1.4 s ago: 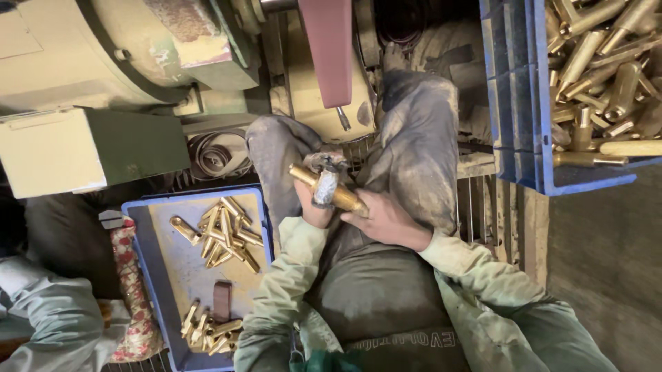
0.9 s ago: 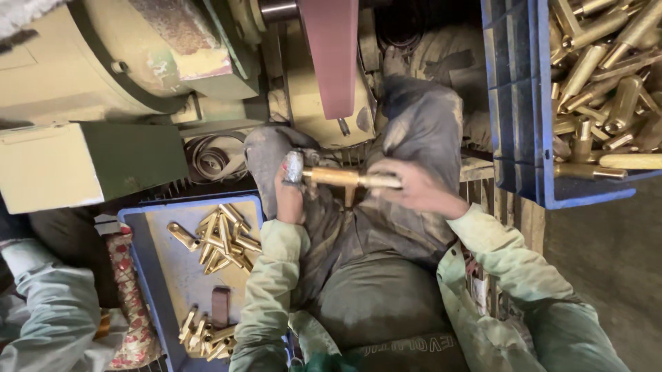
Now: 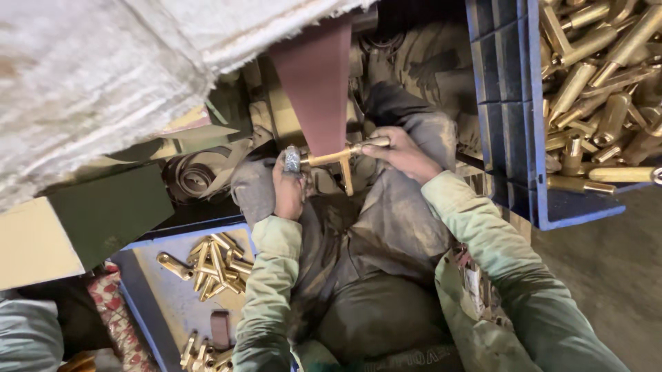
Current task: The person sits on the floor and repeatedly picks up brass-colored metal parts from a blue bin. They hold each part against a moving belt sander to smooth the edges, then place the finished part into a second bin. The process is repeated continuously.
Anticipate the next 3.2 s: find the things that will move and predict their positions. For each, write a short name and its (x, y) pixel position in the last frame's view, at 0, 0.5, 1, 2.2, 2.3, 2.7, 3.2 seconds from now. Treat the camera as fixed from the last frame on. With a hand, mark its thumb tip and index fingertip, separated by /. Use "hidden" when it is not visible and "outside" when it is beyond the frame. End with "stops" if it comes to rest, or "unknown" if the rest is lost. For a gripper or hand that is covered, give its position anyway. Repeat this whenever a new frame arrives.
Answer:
brass metal handle part: (342, 155) (345, 162) (346, 160) (350, 161) (349, 162) (347, 167) (356, 162)
left hand: (295, 163)/(296, 148) (285, 165)/(294, 156) (290, 166)/(295, 155) (301, 164)/(304, 154) (297, 167)/(299, 152) (294, 169)/(294, 154) (307, 156)/(317, 161)
right hand: (364, 150)/(369, 150) (368, 168)/(368, 152) (369, 164)/(371, 145) (373, 160)/(370, 153) (372, 167)/(370, 154) (377, 179)/(376, 162) (393, 169)/(387, 150)

